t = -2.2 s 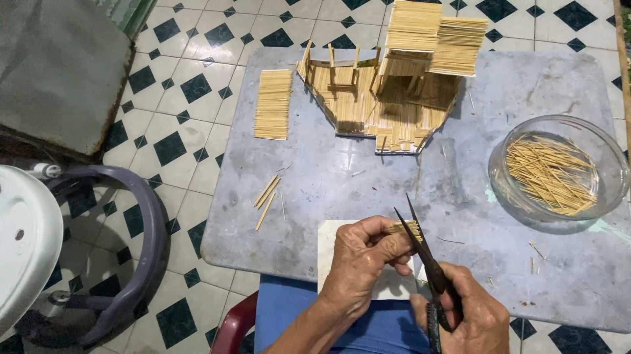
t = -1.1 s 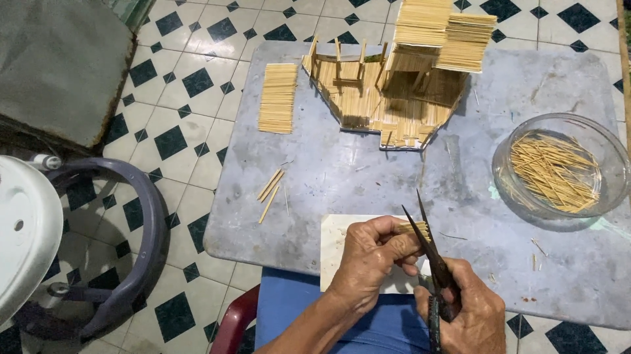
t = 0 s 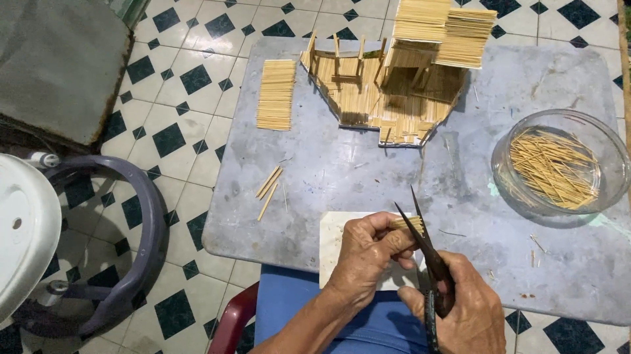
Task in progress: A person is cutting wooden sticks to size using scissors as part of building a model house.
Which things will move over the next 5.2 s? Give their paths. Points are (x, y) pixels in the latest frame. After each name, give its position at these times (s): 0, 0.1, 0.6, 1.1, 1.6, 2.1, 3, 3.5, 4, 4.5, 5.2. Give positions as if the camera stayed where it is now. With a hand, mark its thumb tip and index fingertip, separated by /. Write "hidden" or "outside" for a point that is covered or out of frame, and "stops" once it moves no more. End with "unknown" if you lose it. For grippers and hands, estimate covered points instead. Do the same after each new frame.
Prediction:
small panel of wooden sticks: (409, 225) (409, 226) (412, 232) (415, 231) (415, 230) (414, 228) (413, 231) (412, 230) (413, 232) (412, 233) (419, 239)
right hand: (405, 294)/(428, 259) (403, 298)/(431, 256) (401, 297)/(433, 253) (426, 288)/(428, 270) (427, 290)/(428, 264) (426, 286)/(428, 264) (418, 286)/(426, 265) (422, 285)/(422, 261) (419, 279)/(427, 262) (408, 293)/(423, 260) (412, 285)/(428, 261)

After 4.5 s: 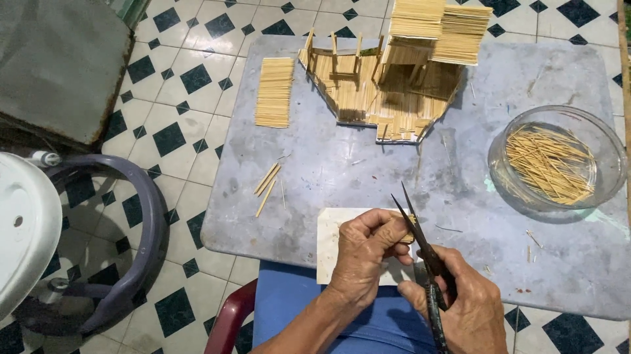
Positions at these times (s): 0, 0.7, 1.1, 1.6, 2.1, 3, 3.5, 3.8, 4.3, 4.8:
large black scissors: (430, 259) (433, 259) (433, 259) (434, 259) (436, 261) (436, 262) (437, 267) (438, 271) (486, 272) (471, 261)
small panel of wooden sticks: (407, 227) (414, 233) (415, 234) (415, 234) (414, 241) (415, 243) (419, 249) (424, 249) (410, 231) (396, 221)
left hand: (406, 222)/(409, 226) (413, 227)/(412, 237) (415, 225)/(415, 236) (416, 224)/(414, 234) (415, 232)/(413, 240) (414, 233)/(413, 243) (423, 239)/(418, 247) (426, 241)/(426, 247) (410, 222)/(413, 227) (399, 218)/(402, 218)
right hand: (404, 287)/(419, 254) (408, 280)/(424, 256) (410, 276)/(425, 258) (411, 276)/(429, 256) (408, 296)/(433, 250) (403, 297)/(434, 253) (415, 288)/(429, 259) (424, 279)/(433, 265) (454, 275)/(460, 243) (438, 278)/(447, 246)

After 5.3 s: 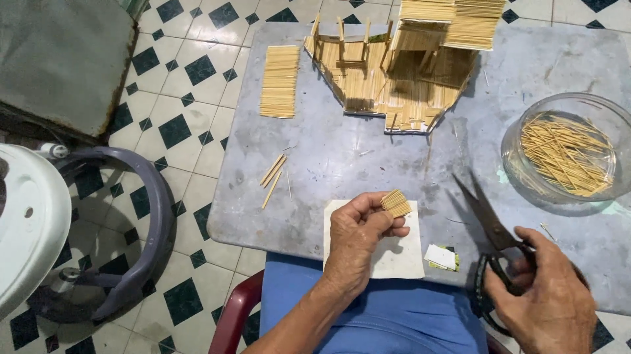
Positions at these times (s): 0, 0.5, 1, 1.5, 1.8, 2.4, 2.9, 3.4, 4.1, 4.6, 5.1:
small panel of wooden sticks: (395, 204) (392, 204) (408, 221) (417, 224) (410, 220) (429, 208) (423, 219) (423, 220) (412, 224) (398, 222) (391, 222)
left hand: (392, 214)/(399, 198) (400, 214)/(396, 199) (402, 233)/(417, 220) (414, 231)/(426, 221) (407, 226)/(416, 201) (423, 215)/(417, 215) (420, 218)/(410, 230) (414, 225)/(410, 225) (412, 226)/(405, 228) (395, 227)/(390, 230) (390, 221)/(387, 231)
right hand: (487, 275)/(518, 230) (493, 280)/(525, 233) (485, 241)/(485, 233) (428, 220)/(436, 208) (427, 216)/(431, 216) (443, 212)/(444, 203) (432, 223)/(445, 196) (423, 226)/(435, 201) (425, 222)/(432, 201) (416, 217)/(420, 204) (404, 218)/(408, 199)

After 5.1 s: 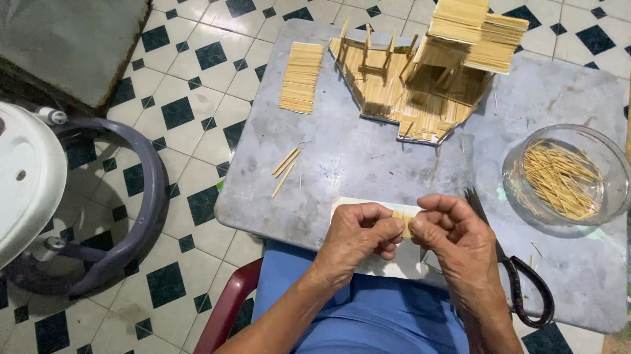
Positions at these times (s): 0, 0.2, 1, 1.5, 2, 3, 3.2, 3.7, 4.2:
small panel of wooden sticks: (403, 223) (401, 223) (403, 219) (401, 221) (401, 216) (404, 226) (402, 227) (399, 208) (392, 201)
left hand: (403, 222)/(399, 231) (389, 211)/(391, 229) (381, 213)/(396, 218) (393, 223)/(395, 217) (395, 221)/(389, 217) (406, 229)/(402, 227) (408, 229)/(401, 232) (404, 214)/(399, 214) (397, 206)/(392, 206)
right hand: (416, 222)/(420, 204) (416, 219)/(421, 203) (411, 217)/(415, 204) (414, 216)/(417, 203) (410, 220)/(415, 202) (416, 218)/(416, 202) (416, 220)/(417, 202) (498, 274)/(506, 264) (484, 303)/(504, 272)

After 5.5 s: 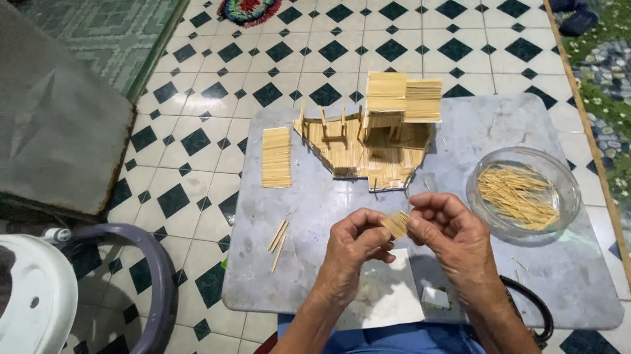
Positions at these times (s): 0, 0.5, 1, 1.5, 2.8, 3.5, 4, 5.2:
small panel of wooden sticks: (396, 224) (383, 215) (368, 227) (338, 233) (339, 237) (340, 234) (335, 243) (334, 249)
left hand: (390, 229)/(390, 229) (383, 216)/(377, 218) (371, 225)/(370, 230) (334, 236)/(333, 232) (335, 239)/(332, 237) (332, 239)/(336, 229) (313, 233)/(328, 240) (332, 249)/(328, 253)
right hand: (411, 221)/(411, 202) (411, 205)/(402, 195) (373, 229)/(366, 208) (347, 234)/(337, 218) (349, 235)/(339, 219) (351, 233)/(345, 216) (341, 237)/(341, 227) (360, 236)/(360, 236)

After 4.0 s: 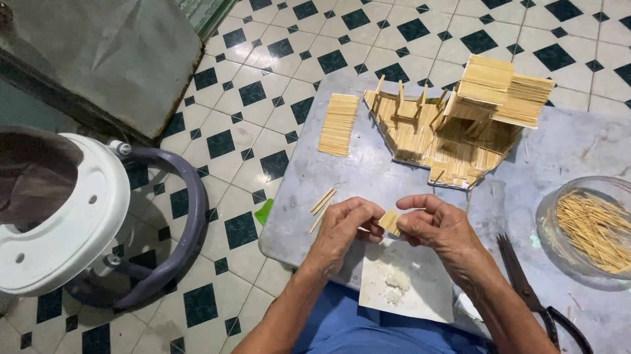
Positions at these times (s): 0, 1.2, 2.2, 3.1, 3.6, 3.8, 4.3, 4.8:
small panel of wooden sticks: (390, 222) (386, 228) (483, 245) (479, 238) (457, 228) (457, 229) (451, 229) (448, 228)
left hand: (372, 206)/(383, 217) (385, 227)/(379, 230) (482, 250)/(472, 224) (479, 245)/(464, 251) (456, 234)/(447, 241) (458, 233)/(447, 243) (451, 234)/(440, 242) (457, 238)/(441, 249)
right hand: (398, 217)/(398, 209) (416, 223)/(415, 223) (525, 243)/(519, 203) (489, 235)/(496, 200) (483, 228)/(481, 201) (468, 233)/(472, 202) (492, 227)/(489, 206) (461, 234)/(471, 207)

